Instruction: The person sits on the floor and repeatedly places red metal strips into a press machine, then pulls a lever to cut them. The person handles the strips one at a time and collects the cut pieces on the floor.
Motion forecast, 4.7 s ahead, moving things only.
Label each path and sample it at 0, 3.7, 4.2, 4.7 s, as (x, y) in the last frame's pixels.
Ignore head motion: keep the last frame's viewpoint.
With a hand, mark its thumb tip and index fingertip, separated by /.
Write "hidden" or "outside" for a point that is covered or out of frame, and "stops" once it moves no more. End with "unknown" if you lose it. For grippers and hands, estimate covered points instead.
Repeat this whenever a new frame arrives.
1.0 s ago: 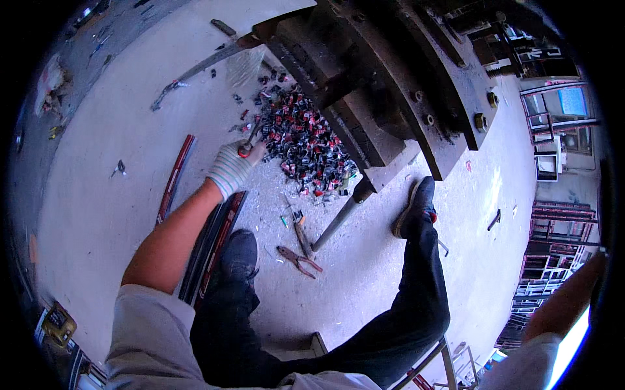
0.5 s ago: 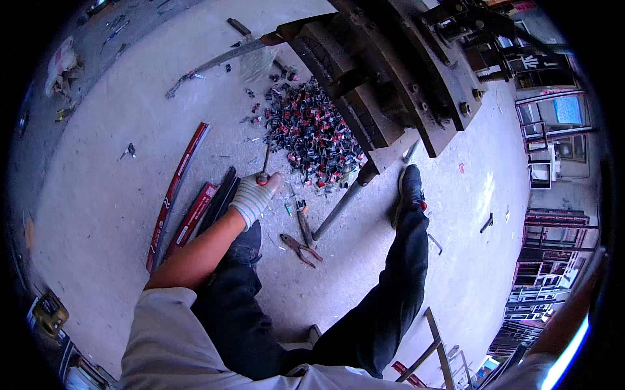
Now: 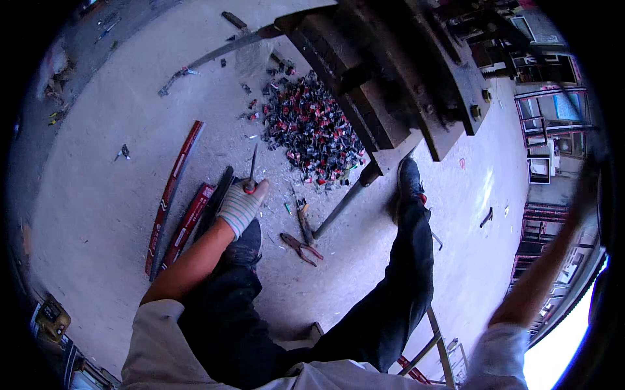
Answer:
red-handled screwdriver: (251, 178) (233, 71) (207, 184) (243, 178)
left hand: (267, 184)/(260, 198) (239, 101)/(240, 87) (218, 197)/(217, 191) (242, 192)/(245, 192)

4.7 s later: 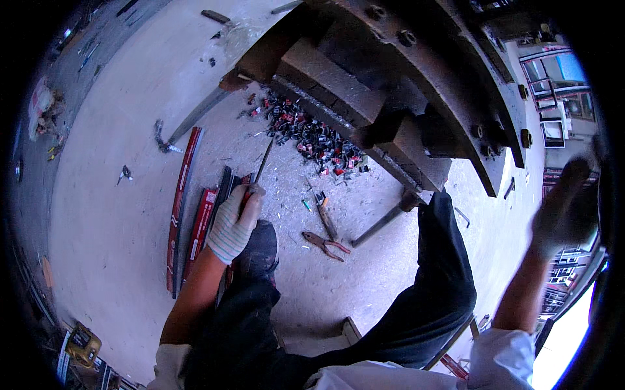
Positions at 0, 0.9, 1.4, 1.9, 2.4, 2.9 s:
red-handled screwdriver: (256, 181) (323, 172) (351, 179) (374, 160) (403, 163) (395, 164)
left hand: (256, 197)/(261, 196) (318, 180)/(331, 214) (346, 212)/(351, 197) (365, 224)/(385, 168) (423, 183)/(416, 197) (411, 179)/(411, 207)
right hand: (563, 161)/(579, 146) (309, 286)/(326, 233) (325, 296)/(342, 248) (349, 267)/(369, 213) (409, 231)/(415, 208) (385, 249)/(406, 217)

